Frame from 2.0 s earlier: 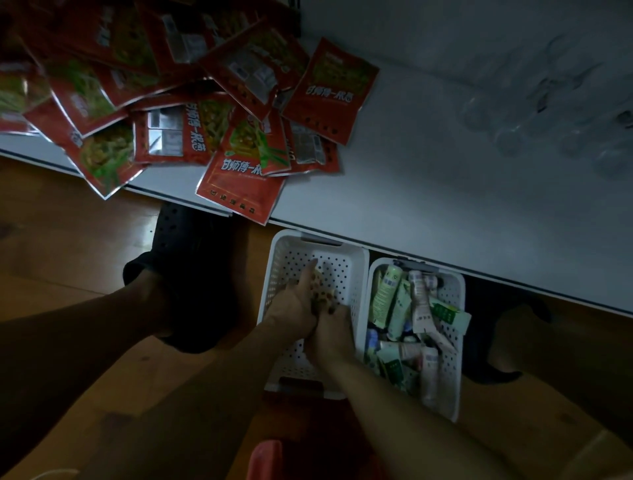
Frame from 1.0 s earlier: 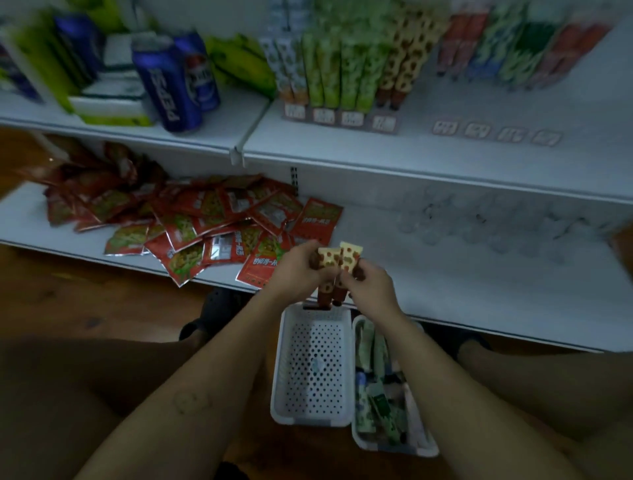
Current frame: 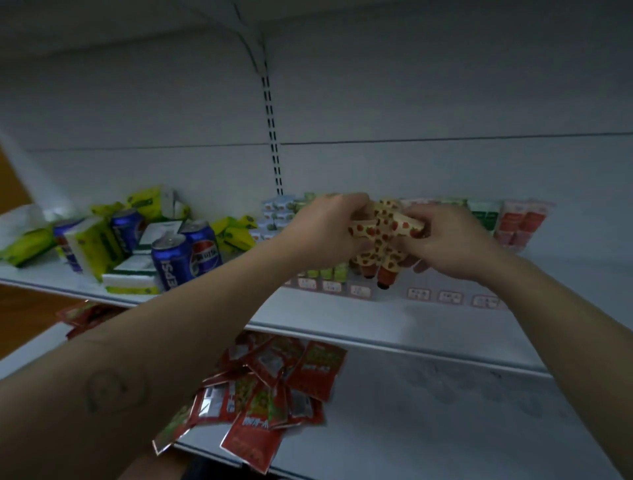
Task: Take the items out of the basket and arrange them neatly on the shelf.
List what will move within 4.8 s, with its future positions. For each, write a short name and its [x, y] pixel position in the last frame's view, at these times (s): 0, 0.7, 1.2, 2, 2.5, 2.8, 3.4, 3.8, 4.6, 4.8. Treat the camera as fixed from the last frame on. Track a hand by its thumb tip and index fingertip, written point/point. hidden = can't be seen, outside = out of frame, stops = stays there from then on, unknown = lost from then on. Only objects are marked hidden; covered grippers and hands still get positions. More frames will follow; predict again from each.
cream tube with brown spots: [367, 247] [361, 255] stops
cream tube with brown spots: [396, 251] [395, 251] [380, 252] [376, 259] stops
left hand: [375, 241]/[367, 216] [368, 253]/[372, 229] [363, 257]/[359, 240] [360, 254]/[358, 240] [356, 258]/[352, 245] [360, 256]/[361, 246] [356, 256]/[357, 245] [363, 254]/[356, 243] [357, 252]/[354, 243] [363, 250]/[359, 236]
right hand: [394, 237]/[390, 228] [392, 247]/[398, 244] [374, 250]/[386, 238] [371, 250]/[371, 233] [368, 251]/[367, 237] [372, 254]/[373, 240] [370, 254]/[363, 237] [369, 252]/[370, 242] [376, 256]/[372, 243] [375, 256]/[370, 234]

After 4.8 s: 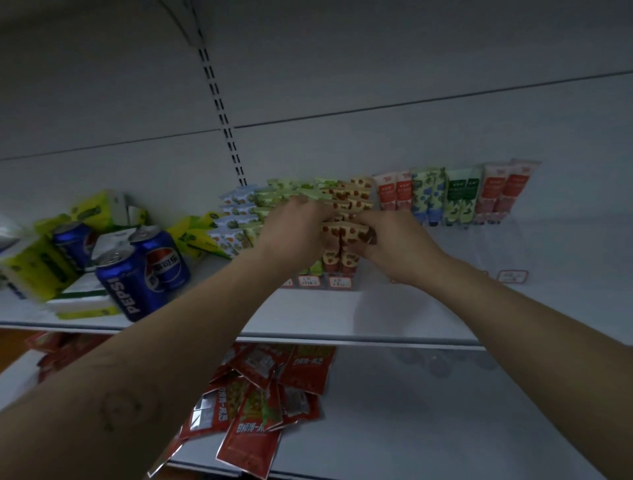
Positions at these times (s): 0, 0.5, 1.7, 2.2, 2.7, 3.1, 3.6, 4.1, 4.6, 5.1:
blueberry-print tube with blue end: hidden hidden outside outside outside [353, 476] [369, 459] outside outside [390, 316]
green tube with dark green label: hidden hidden hidden outside outside outside [425, 476] outside outside [433, 329]
left hand: [336, 238]/[331, 222] [331, 320]/[319, 271] outside outside outside [359, 478]/outside [372, 453]/[386, 457] outside [387, 465]/outside [408, 300]/[395, 285]
right hand: [350, 243]/[343, 219] [341, 300]/[365, 227] outside outside outside outside/[408, 468] [418, 460]/[409, 461] outside [403, 459]/[386, 462] [411, 314]/[402, 305]

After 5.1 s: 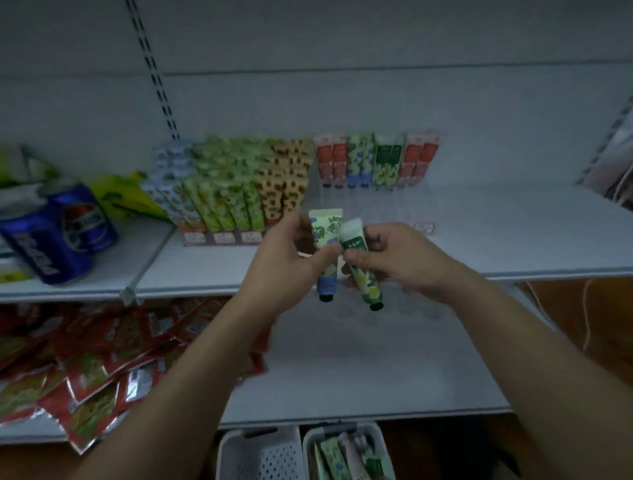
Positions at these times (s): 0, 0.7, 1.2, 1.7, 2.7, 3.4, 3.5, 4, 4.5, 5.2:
blueberry-print tube with blue end: [326, 253] [358, 166] [353, 161] [358, 169] stops
green tube with dark green label: [361, 264] [418, 171] [399, 155] [400, 159] [394, 168] stops
left hand: [341, 239]/[331, 228] [373, 162]/[363, 142] [362, 159]/[352, 142] [366, 159]/[360, 142] [364, 162]/[350, 149] [353, 184]/[351, 150] [348, 203]/[348, 164] [302, 394]/[292, 350] outside outside
right hand: [343, 252]/[337, 247] [415, 159]/[414, 148] [396, 142]/[404, 131] [402, 144]/[406, 136] [397, 151]/[397, 146] [399, 176]/[409, 124] [389, 194]/[395, 135] [327, 358]/[332, 328] outside/[357, 479] outside

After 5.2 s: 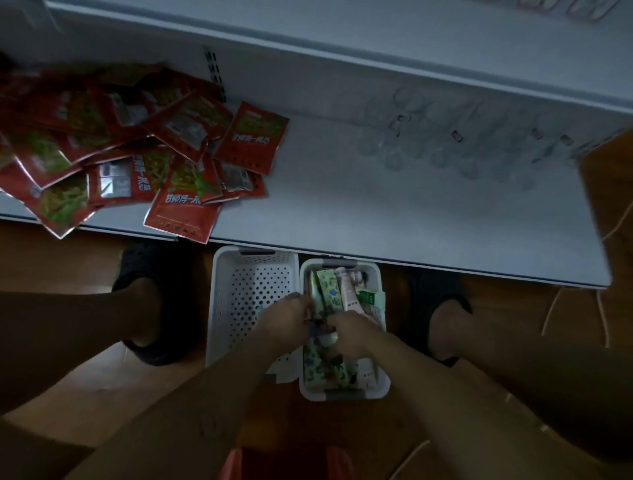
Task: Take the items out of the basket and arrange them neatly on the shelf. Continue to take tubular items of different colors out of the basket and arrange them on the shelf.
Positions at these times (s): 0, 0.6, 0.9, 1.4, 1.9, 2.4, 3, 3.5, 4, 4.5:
blueberry-print tube with blue end: [314, 361] [314, 361] [314, 361] [314, 361] [314, 361] [316, 372] [335, 308] [333, 252] outside outside
green tube with dark green label: [335, 360] [352, 359] [353, 357] [356, 323] [359, 309] [362, 329] [355, 320] [365, 282] hidden hidden
left hand: [315, 320]/[312, 306] [335, 321]/[326, 306] [329, 317]/[324, 304] [331, 309]/[329, 295] [326, 310]/[311, 288] [319, 340]/[335, 325] [323, 327]/[340, 309] [344, 232]/[333, 233] outside outside
right hand: [328, 351]/[326, 334] [352, 336]/[347, 329] [361, 330]/[351, 331] [364, 299]/[364, 302] [367, 277]/[369, 283] [364, 292]/[364, 299] [351, 298]/[351, 285] [365, 244]/[363, 250] outside [520, 30]/[551, 20]

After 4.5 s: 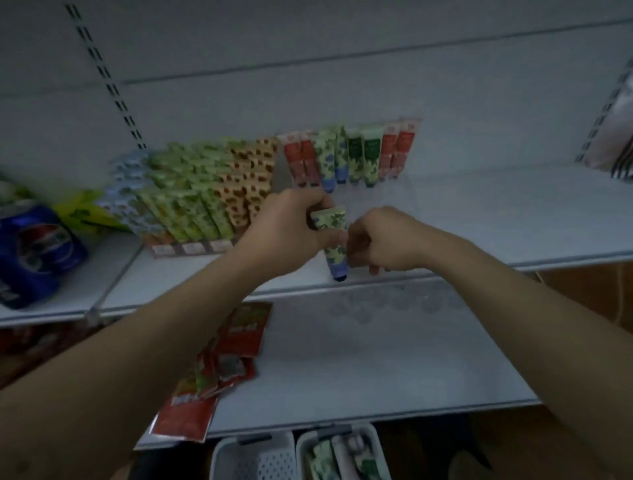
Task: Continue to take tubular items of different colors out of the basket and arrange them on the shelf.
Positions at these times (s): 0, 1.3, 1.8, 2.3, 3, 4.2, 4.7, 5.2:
blueberry-print tube with blue end: [333, 242] outside outside outside [490, 176] [341, 156] [340, 162] [338, 162]
green tube with dark green label: hidden hidden outside outside outside [373, 133] [363, 150] [357, 151]
left hand: [351, 231]/[328, 225] outside outside outside [520, 142]/[491, 149] [352, 140]/[343, 134] [349, 143]/[345, 135] [344, 145]/[339, 133]
right hand: [348, 263]/[354, 261] outside unknown

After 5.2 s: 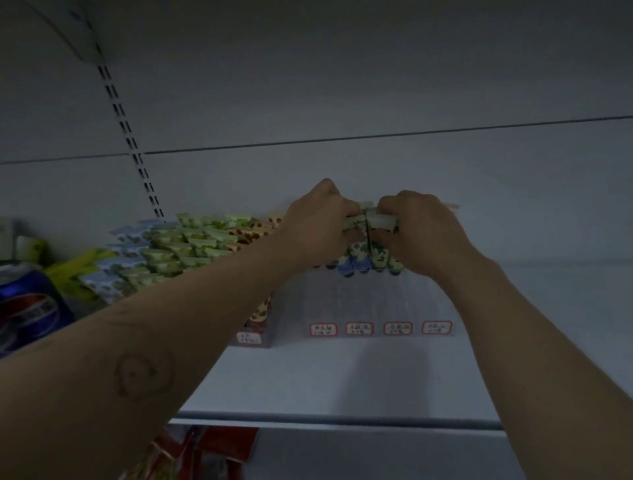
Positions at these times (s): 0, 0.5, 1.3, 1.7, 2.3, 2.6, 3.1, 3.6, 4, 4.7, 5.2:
left hand: [366, 231]/[361, 215] [368, 236]/[367, 217] [369, 233]/[363, 214] [369, 236]/[362, 216] [306, 342]/[301, 278] outside/[260, 471] outside outside outside outside outside
right hand: [374, 226]/[379, 221] [375, 235]/[376, 226] [373, 232]/[376, 224] [375, 236]/[380, 227] [339, 336]/[347, 227] outside/[279, 467] outside outside outside outside outside

